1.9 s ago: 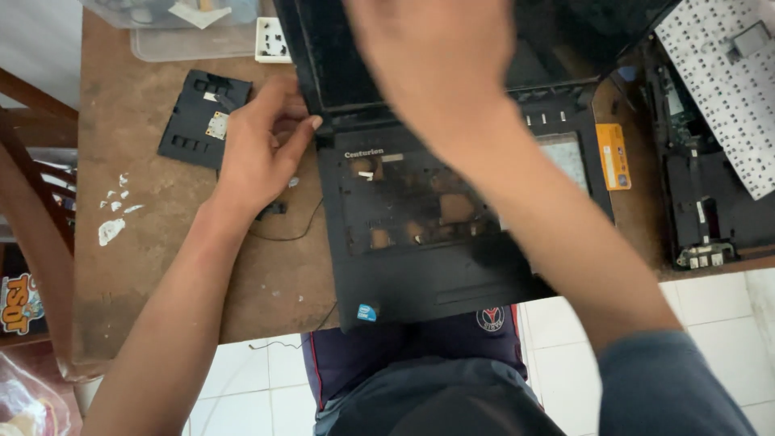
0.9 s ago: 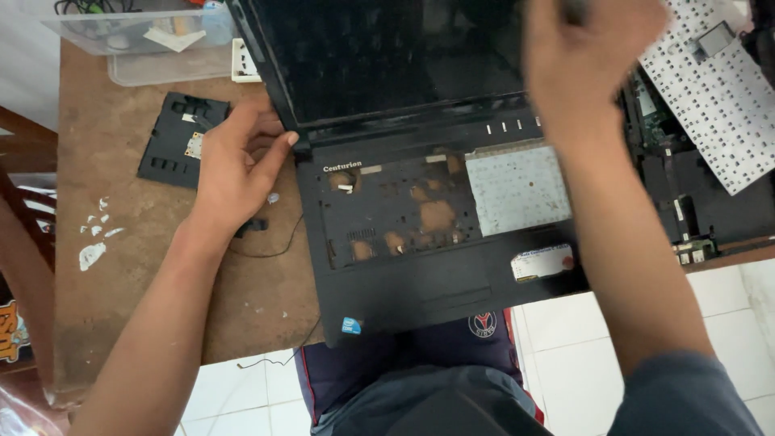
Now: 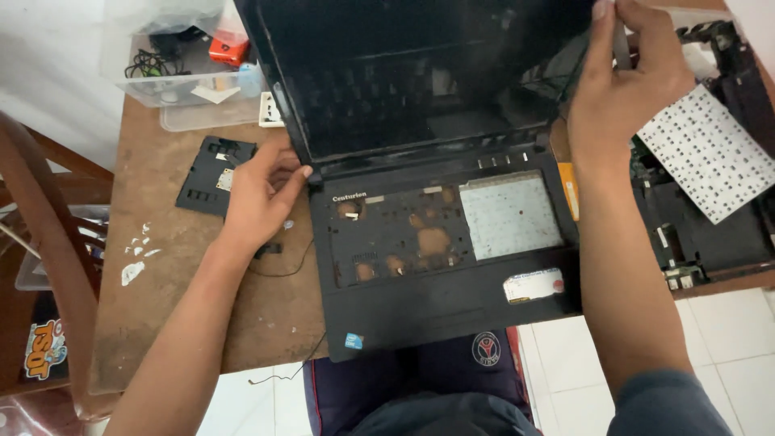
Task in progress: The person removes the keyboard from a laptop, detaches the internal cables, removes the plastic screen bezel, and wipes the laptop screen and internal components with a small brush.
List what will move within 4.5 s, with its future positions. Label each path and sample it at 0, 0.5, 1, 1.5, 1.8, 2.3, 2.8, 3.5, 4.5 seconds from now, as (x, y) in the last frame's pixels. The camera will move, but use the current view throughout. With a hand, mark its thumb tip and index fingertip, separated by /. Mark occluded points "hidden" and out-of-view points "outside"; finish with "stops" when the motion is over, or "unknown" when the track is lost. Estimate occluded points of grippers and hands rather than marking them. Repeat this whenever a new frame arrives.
black laptop with screen: (434, 163) (433, 164) (428, 167) (434, 168) (435, 167) (435, 167) (433, 169) (432, 170) (417, 176)
white toothbrush: (620, 42) (611, 41) (612, 53) (609, 93) (613, 97) (610, 100) (596, 117) (353, 162) (350, 192)
left hand: (306, 169)/(302, 143) (306, 168)/(303, 151) (306, 169)/(304, 145) (313, 167)/(313, 147) (313, 165)/(312, 150) (313, 167)/(312, 148) (310, 171)/(310, 140) (305, 169)/(314, 142) (302, 145)/(311, 145)
right hand: (616, 5)/(613, 9) (599, 7)/(596, 14) (601, 15)/(591, 23) (603, 94)/(602, 99) (610, 95)/(617, 103) (605, 98)/(614, 97) (588, 118)/(597, 116) (352, 164)/(365, 162) (356, 194)/(364, 190)

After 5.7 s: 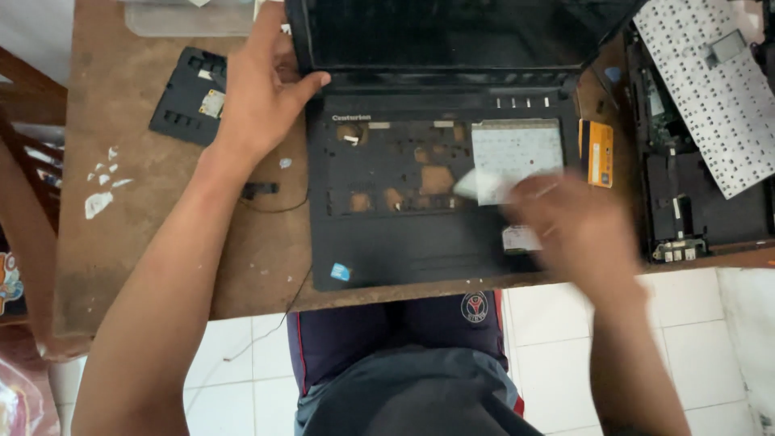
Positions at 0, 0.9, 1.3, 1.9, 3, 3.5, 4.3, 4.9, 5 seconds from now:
black laptop with screen: (448, 109) (457, 106) (451, 105) (454, 100) (447, 91) stops
white toothbrush: (506, 191) (528, 174) (612, 110) (631, 144) (596, 141) stops
left hand: (326, 70)/(296, 1) (330, 73)/(307, 8) (329, 75)/(312, 15) (324, 66)/(296, 11) (313, 52)/outside (454, 226)/(424, 137) (483, 257)/(465, 176) (321, 144)/(335, 97) (285, 99)/(357, 90)
right hand: (521, 207)/(505, 196) (524, 205)/(514, 184) (611, 119)/(607, 128) (621, 172)/(622, 147) (551, 222)/(578, 185) (537, 228)/(569, 186) (530, 228)/(560, 187) (566, 128)/(562, 120) (551, 126)/(532, 119)

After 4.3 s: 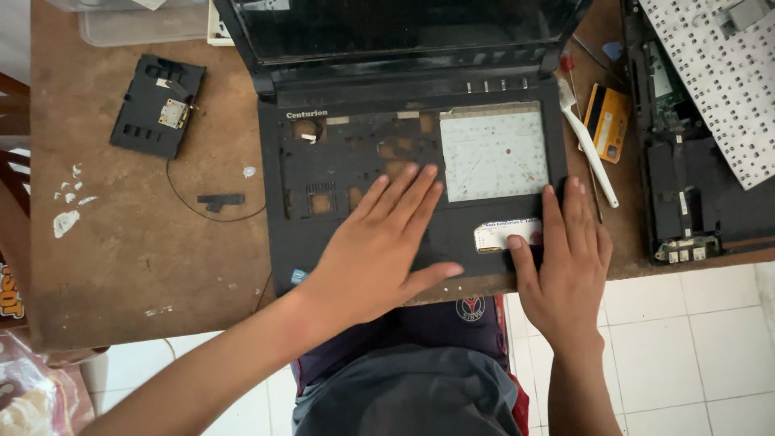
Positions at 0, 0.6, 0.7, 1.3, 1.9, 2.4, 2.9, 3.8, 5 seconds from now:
black plastic cover panel holding a small card: (157, 105) (157, 105) (157, 105) (157, 105) (157, 105) (172, 96) (150, 84) (151, 91) (147, 72)
small black plastic strip: (220, 201) (220, 201) (220, 201) (220, 201) (220, 201) (220, 201) (220, 201) (220, 201) (190, 124)
left hand: (458, 272)/(439, 184) (271, 165)/(289, 110) (222, 123)/(305, 105) (271, 94)/(419, 107) (282, 59)/(359, 102) (206, 118)/(117, 63) (184, 111)/(93, 24) (138, 129)/(182, 81) (170, 138)/(202, 123)
right hand: (515, 236)/(547, 191) (539, 134)/(537, 123) (516, 135)/(500, 126) (385, 174)/(372, 31) (452, 129)/(439, 9) (477, 106)/(469, 26) (475, 105)/(463, 35) (483, 104)/(465, 40) (466, 107)/(450, 50)

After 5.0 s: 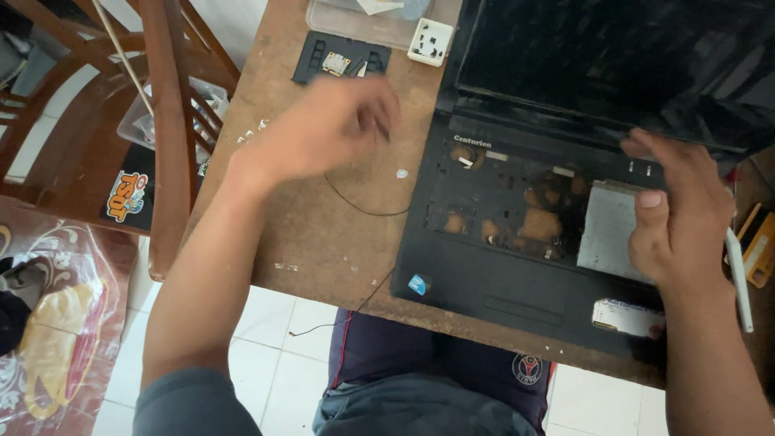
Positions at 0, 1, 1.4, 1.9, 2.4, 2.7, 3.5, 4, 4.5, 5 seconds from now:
small black plastic strip: (380, 127) (360, 20) (369, 27) stops
left hand: (356, 131)/(389, 129) (347, 16)/(357, 11) (339, 15)/outside (448, 159)/(478, 161) (466, 169)/(465, 161) (472, 151)/(474, 156) (472, 169)/(467, 154) (455, 162)/(473, 146) (466, 155)/(470, 151) (436, 159)/(436, 158)
right hand: (646, 197)/(634, 138) (656, 198)/(639, 142) (656, 204)/(638, 149) (588, 204)/(573, 197) (585, 206)/(574, 193) (584, 206)/(573, 195) (583, 208)/(576, 196) (581, 206)/(574, 194) (581, 204)/(574, 191) (606, 196)/(589, 186)

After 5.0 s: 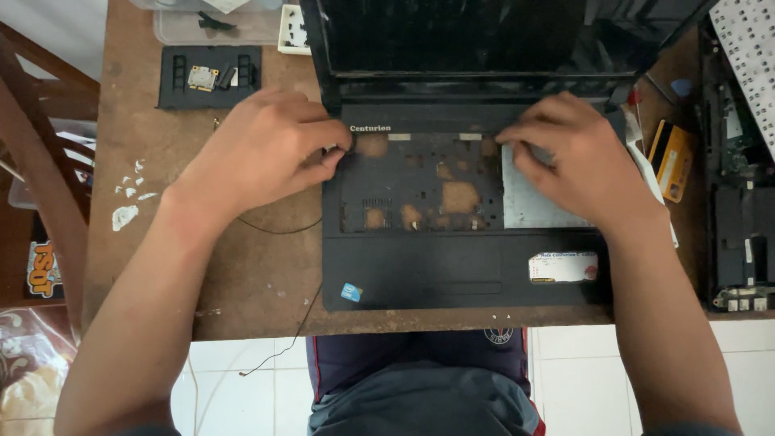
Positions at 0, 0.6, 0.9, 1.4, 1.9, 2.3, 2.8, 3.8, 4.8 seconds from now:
left hand: (336, 151)/(336, 150) (357, 157)/(356, 145) (357, 148)/(354, 141) (374, 167)/(372, 166) (381, 179)/(386, 171) (386, 178)/(384, 175) (386, 173)/(368, 182) (327, 103)/(309, 127) (317, 69)/(299, 3)
right hand: (517, 146)/(500, 140) (493, 179)/(490, 153) (513, 153)/(508, 139) (496, 172)/(484, 168) (502, 170)/(495, 166) (499, 169)/(495, 171) (507, 173)/(506, 156) (684, 65)/(685, 64) (623, 94)/(662, 39)

